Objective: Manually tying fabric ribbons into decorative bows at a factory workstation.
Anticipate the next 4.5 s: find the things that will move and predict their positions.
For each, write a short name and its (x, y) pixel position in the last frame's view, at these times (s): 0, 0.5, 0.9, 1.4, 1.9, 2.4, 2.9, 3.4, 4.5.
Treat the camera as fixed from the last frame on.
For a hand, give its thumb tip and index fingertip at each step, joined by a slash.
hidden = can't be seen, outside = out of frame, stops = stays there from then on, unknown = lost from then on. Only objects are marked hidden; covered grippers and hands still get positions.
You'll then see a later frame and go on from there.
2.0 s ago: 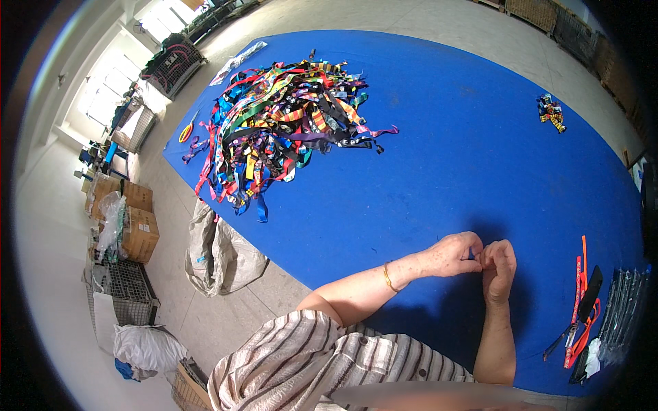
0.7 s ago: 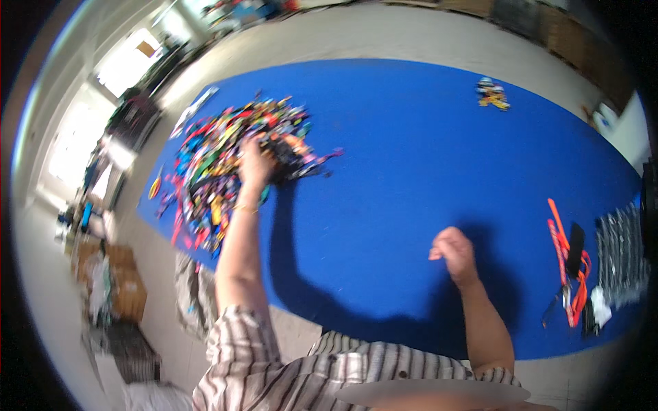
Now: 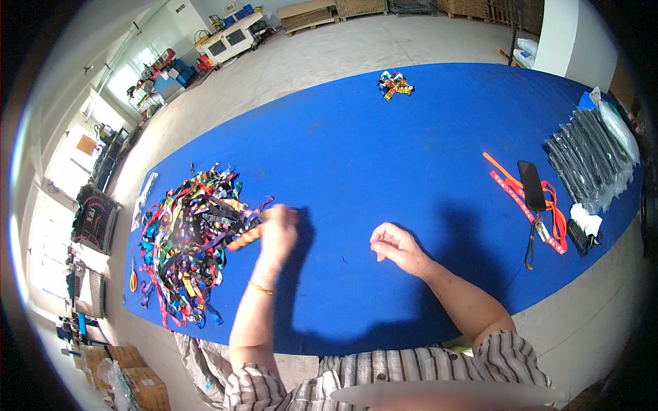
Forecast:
red and yellow striped ribbon: (250, 235) (347, 227) (338, 229) (355, 235) (386, 221) (376, 237) (410, 254) (397, 229) (391, 241)
left hand: (289, 217)/(288, 215) (385, 239)/(378, 232) (371, 238)/(369, 237) (335, 238)/(332, 240) (353, 232)/(347, 233) (364, 228)/(361, 236) (371, 222)/(369, 206) (375, 218)/(381, 215) (381, 232)/(390, 224)
right hand: (374, 247)/(374, 247) (384, 244)/(372, 219) (377, 243)/(372, 229) (397, 215)/(398, 211) (403, 209)/(404, 194) (388, 243)/(385, 251) (406, 211)/(391, 222) (405, 221)/(384, 206) (390, 238)/(376, 218)

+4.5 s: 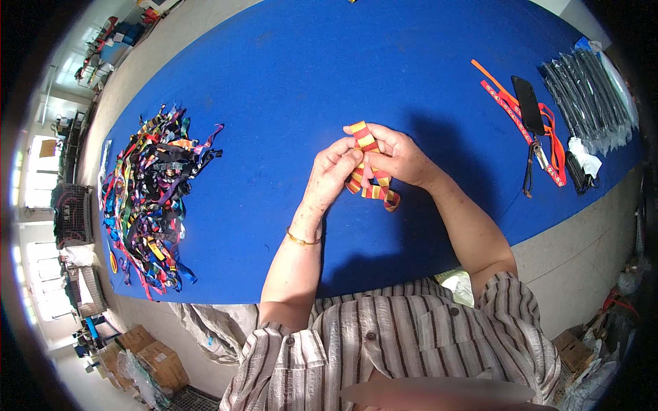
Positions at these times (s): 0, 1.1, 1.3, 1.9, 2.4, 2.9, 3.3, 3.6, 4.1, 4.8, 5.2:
red and yellow striped ribbon: (368, 159) (376, 170) (364, 160) (342, 147) (345, 147) (342, 138) (353, 150) (356, 154) (355, 155) (356, 147) (359, 148)
left hand: (356, 149)/(366, 139) (376, 159)/(378, 163) (355, 143)/(362, 145) (323, 130)/(336, 129) (320, 131)/(325, 128) (314, 133)/(323, 126) (322, 140)/(335, 133) (334, 146)/(351, 139) (334, 141)/(346, 134) (326, 135)/(342, 137) (342, 141)/(357, 141)
right hand: (367, 156)/(347, 132) (367, 138)/(366, 136) (367, 137)/(363, 127) (359, 168)/(350, 138) (361, 157)/(360, 140) (376, 130)/(375, 126) (374, 134)/(369, 132) (370, 134)/(367, 138) (369, 134)/(362, 139) (373, 129)/(372, 132) (371, 128)/(369, 136)

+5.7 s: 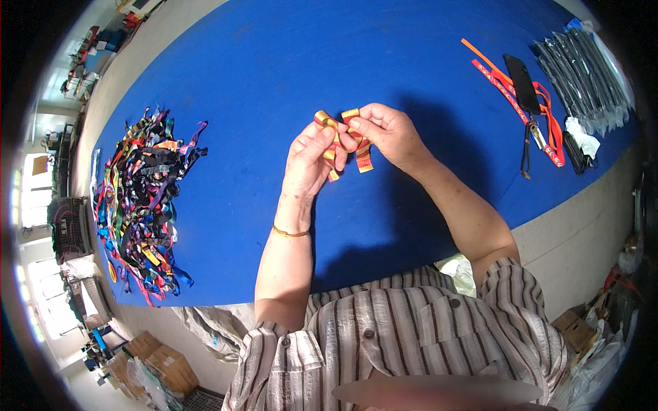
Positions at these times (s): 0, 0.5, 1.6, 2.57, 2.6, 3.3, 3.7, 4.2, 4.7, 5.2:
red and yellow striped ribbon: (342, 137) (347, 137) (345, 137) (343, 140) (343, 140) (355, 143) (343, 133) (348, 142) (349, 141) (346, 135)
left hand: (327, 127)/(342, 126) (324, 122)/(343, 125) (343, 137)/(342, 130) (336, 127)/(345, 133) (336, 127)/(345, 133) (351, 136)/(352, 139) (333, 124)/(335, 128) (344, 138)/(341, 138) (341, 134)/(340, 136) (336, 128)/(336, 130)
right hand: (354, 120)/(349, 128) (357, 115)/(356, 119) (354, 129)/(350, 128) (351, 133)/(353, 130) (351, 133)/(353, 130) (353, 126)/(352, 133) (350, 137)/(344, 125) (356, 144)/(347, 136) (353, 129)/(350, 131) (349, 138)/(345, 128)

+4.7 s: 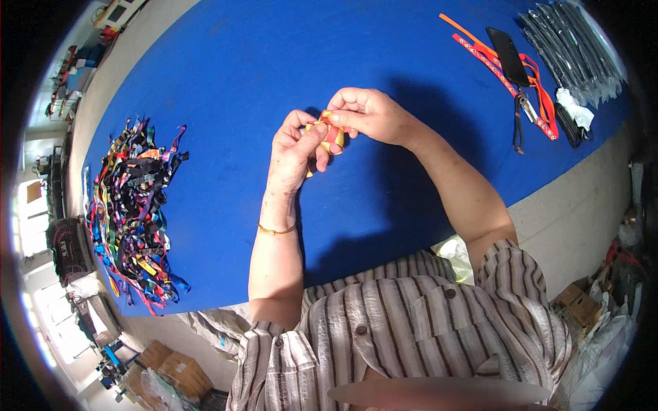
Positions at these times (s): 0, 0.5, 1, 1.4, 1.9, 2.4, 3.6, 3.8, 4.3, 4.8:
left hand: (320, 122)/(319, 124) (313, 116)/(314, 118) (306, 115)/(308, 122) (309, 116)/(305, 114) (314, 124)/(311, 125) (324, 130)/(313, 133) (324, 130)/(312, 134) (320, 130)/(312, 133) (317, 123)/(317, 128) (317, 124)/(313, 132)

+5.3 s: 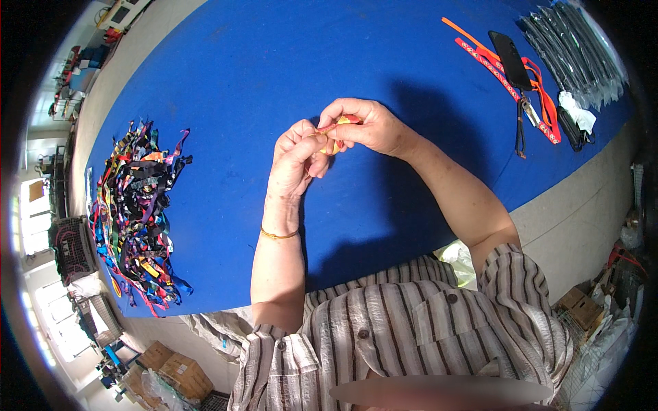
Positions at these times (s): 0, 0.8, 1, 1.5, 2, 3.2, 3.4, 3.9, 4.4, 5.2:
red and yellow striped ribbon: (331, 134) (330, 134) (335, 131) (334, 132) (333, 125) (339, 136) (336, 135) (331, 113) (323, 123) (328, 132)
left hand: (321, 135)/(315, 141) (317, 135)/(308, 143) (321, 137)/(306, 145) (331, 144)/(308, 150) (328, 131)/(318, 141) (333, 138)/(327, 140) (334, 137)/(324, 141) (327, 127)/(317, 128) (302, 119)/(306, 105) (329, 133)/(318, 119)
right hand: (332, 133)/(323, 128) (337, 136)/(327, 134) (335, 123)/(336, 128) (330, 117)/(334, 125) (333, 116)/(335, 123) (336, 124)/(338, 135) (335, 124)/(337, 133) (345, 97)/(347, 98) (340, 109)/(345, 108) (336, 118)/(333, 124)

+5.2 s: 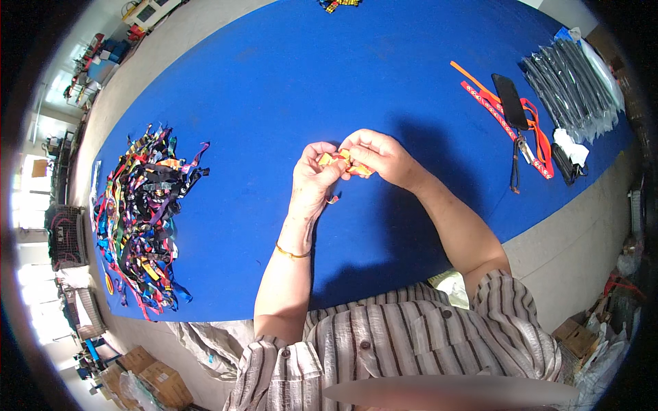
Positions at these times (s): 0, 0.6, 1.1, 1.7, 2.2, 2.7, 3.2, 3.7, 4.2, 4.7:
red and yellow striped ribbon: (342, 162) (342, 164) (345, 158) (343, 160) (345, 164) (339, 158) (328, 155) (331, 156) (346, 165) (348, 151)
left hand: (343, 163)/(333, 149) (346, 165)/(336, 150) (332, 151)/(344, 145) (329, 149)/(341, 148) (338, 156)/(345, 152) (330, 152)/(333, 147) (316, 143)/(326, 143) (314, 144)/(326, 147) (343, 156)/(341, 154) (330, 148)/(325, 144)
right hand: (351, 150)/(348, 156) (353, 152)/(355, 151) (360, 141)/(363, 143) (356, 148)/(350, 149) (357, 147)/(356, 146) (348, 154)/(356, 155) (345, 161)/(353, 162) (348, 160)/(356, 162) (350, 147)/(349, 151) (358, 131)/(360, 137)

